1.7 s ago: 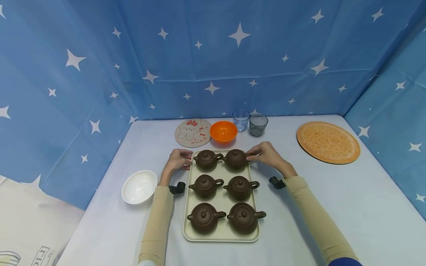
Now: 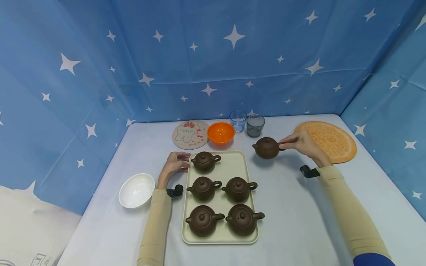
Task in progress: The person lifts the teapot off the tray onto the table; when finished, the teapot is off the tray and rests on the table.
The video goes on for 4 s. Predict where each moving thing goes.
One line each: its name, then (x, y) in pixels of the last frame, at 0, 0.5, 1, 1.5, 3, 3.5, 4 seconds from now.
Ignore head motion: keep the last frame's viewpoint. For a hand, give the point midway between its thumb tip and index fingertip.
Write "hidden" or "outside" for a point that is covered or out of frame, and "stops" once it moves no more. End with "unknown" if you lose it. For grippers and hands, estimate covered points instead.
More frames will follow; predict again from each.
small squat brown clay teapot: (267, 148) (289, 149) (291, 151) stops
right hand: (284, 145) (307, 147) (309, 149) (308, 148) (216, 158) stops

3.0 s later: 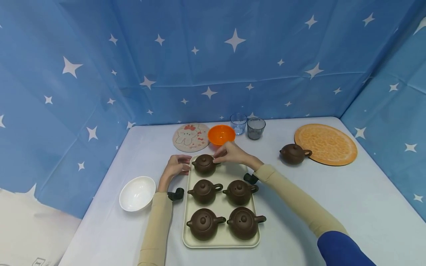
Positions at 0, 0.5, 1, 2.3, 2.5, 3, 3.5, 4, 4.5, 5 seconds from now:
small brown clay teapot: (204, 164) (205, 164) (205, 163) (252, 148) (254, 149) (256, 152) stops
right hand: (217, 160) (217, 161) (218, 160) (267, 145) (268, 146) (270, 149) (270, 148) (264, 144) (253, 171) (251, 185)

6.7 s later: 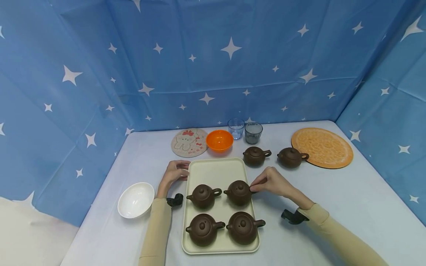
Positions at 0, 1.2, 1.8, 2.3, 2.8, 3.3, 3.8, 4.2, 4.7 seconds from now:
medium round brown clay teapot: (239, 192) (297, 180) (302, 181) stops
right hand: (254, 190) (314, 178) (319, 178) (319, 179) (316, 172) (277, 163) (231, 178) (220, 184) (216, 194)

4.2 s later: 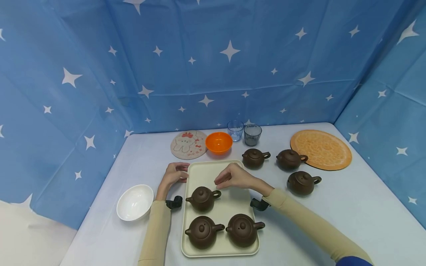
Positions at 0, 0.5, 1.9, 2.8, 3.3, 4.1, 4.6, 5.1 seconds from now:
medium round brown clay teapot: (202, 198) (202, 198) (225, 186) (258, 177) stops
right hand: (219, 186) (215, 196) (240, 184) (274, 176) (273, 178) (273, 174) (261, 215) (260, 228)

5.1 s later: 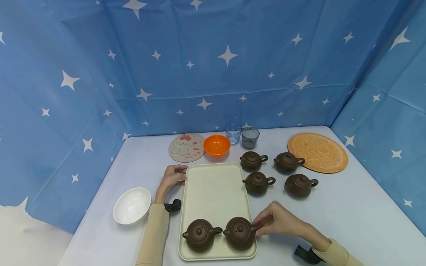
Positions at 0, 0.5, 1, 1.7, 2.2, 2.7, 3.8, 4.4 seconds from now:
large brown clay teapot: (239, 233) (239, 232) (241, 233) (272, 216) (303, 214) (313, 213) stops
right hand: (257, 231) (257, 231) (259, 230) (292, 213) (324, 211) (335, 211) (334, 212) (329, 203)

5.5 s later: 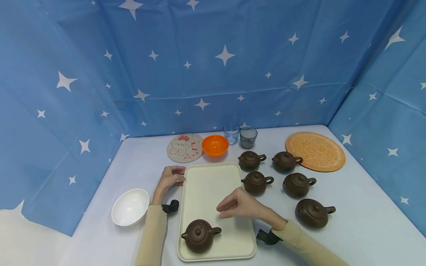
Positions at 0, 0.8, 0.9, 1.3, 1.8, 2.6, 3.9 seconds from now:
large round brown clay teapot: (199, 235) (199, 235) (199, 235) (199, 235) (202, 231) (250, 211) (265, 218)
right hand: (222, 214) (213, 232) (213, 234) (215, 234) (217, 227) (268, 208) (282, 216)

